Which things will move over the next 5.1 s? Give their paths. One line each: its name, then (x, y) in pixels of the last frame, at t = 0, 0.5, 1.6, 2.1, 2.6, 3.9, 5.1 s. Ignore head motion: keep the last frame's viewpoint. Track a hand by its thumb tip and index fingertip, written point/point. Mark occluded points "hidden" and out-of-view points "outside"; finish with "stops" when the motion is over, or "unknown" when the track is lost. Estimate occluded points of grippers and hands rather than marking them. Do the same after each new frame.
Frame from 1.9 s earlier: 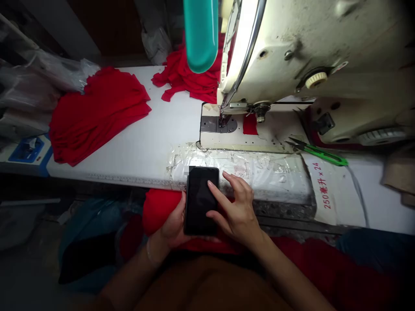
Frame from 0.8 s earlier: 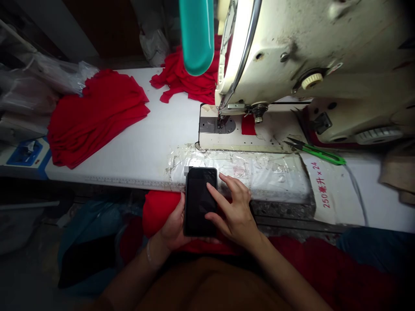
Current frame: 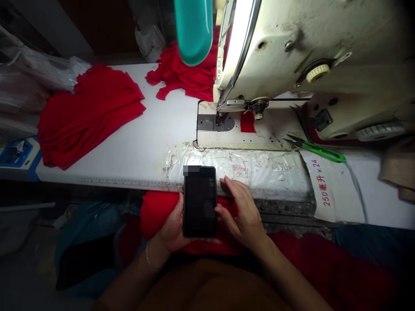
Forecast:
right hand: (217, 207)/(225, 180) (219, 229)/(226, 203) (208, 238)/(222, 209) stops

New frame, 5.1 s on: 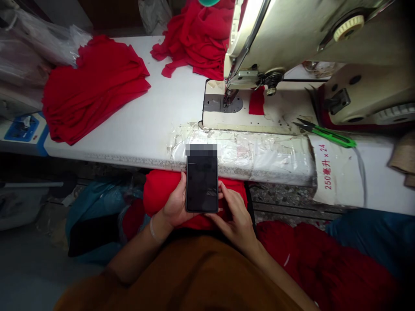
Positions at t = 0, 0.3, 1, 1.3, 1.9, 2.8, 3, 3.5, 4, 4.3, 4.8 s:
right hand: (208, 212)/(223, 184) (208, 212)/(223, 184) (209, 203)/(214, 168) (195, 189)/(199, 153) (193, 187)/(199, 152) (219, 193)/(216, 172) (217, 193)/(215, 173) (216, 196)/(215, 171) (214, 195)/(214, 171) (213, 196)/(213, 174) (209, 217)/(206, 197)

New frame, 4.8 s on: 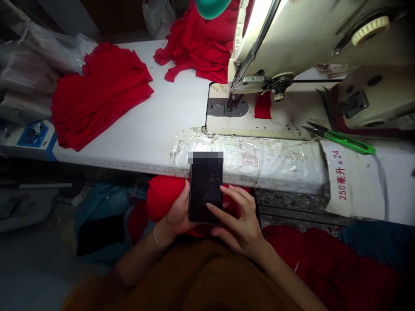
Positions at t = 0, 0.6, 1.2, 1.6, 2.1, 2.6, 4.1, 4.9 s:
right hand: (212, 228)/(210, 206) (219, 231)/(220, 198) (217, 246)/(214, 222) (196, 248)/(198, 219) (209, 225)/(210, 191) (201, 219)/(202, 194) (202, 239)/(199, 215) (206, 225)/(206, 204)

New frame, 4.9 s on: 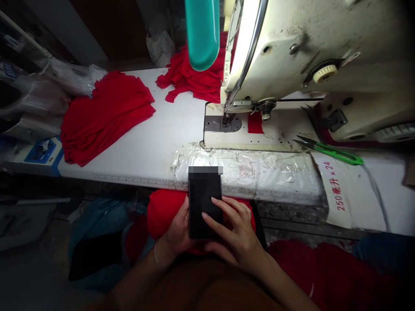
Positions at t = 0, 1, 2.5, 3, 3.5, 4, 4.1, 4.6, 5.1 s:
black smartphone: (206, 205) (205, 203) (204, 202) (205, 201) (204, 202) (203, 203) (203, 203) (200, 209) (198, 208)
left hand: (189, 198)/(212, 200) (190, 197)/(213, 202) (188, 195)/(217, 200) (189, 194)/(218, 200) (188, 195)/(218, 200) (188, 196)/(217, 202) (188, 196)/(218, 202) (183, 203)/(215, 207) (180, 203)/(211, 205)
right hand: (207, 240)/(206, 218) (206, 252)/(203, 231) (211, 256)/(206, 235) (205, 272)/(202, 242) (209, 261)/(206, 234) (205, 256)/(204, 233) (205, 257)/(204, 235) (203, 268)/(204, 246) (202, 265)/(201, 244)

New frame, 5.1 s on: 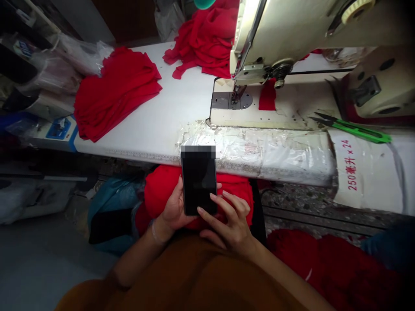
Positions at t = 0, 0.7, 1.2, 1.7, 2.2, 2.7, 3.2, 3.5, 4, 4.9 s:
black smartphone: (199, 181) (197, 180) (197, 177) (196, 178) (198, 182) (204, 183) (210, 182) stops
left hand: (183, 177)/(212, 179) (181, 176)/(210, 177) (181, 174)/(210, 174) (181, 174)/(208, 174) (182, 176)/(211, 178) (187, 175)/(216, 179) (193, 175)/(223, 179) (196, 175)/(223, 179) (198, 177)/(223, 179) (195, 173)/(222, 178)
right hand: (200, 229)/(200, 211) (200, 222)/(198, 207) (203, 216)/(199, 205) (202, 215)/(199, 204) (204, 220)/(200, 209) (209, 228)/(207, 207) (235, 186)/(235, 167) (222, 153)/(217, 141) (205, 152)/(207, 152) (231, 207)/(224, 187)

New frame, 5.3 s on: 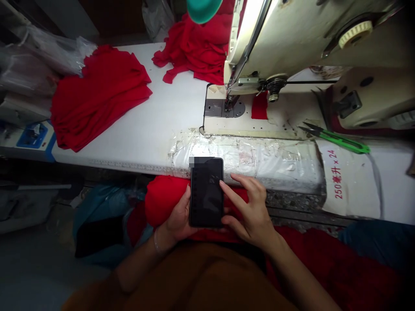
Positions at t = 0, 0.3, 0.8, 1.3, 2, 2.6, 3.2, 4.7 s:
right hand: (221, 219)/(222, 184) (219, 215)/(222, 182) (220, 215)/(222, 185) (220, 220)/(220, 191) (219, 220)/(219, 191) (219, 220)/(219, 191) (218, 222)/(217, 195) (219, 231)/(217, 205)

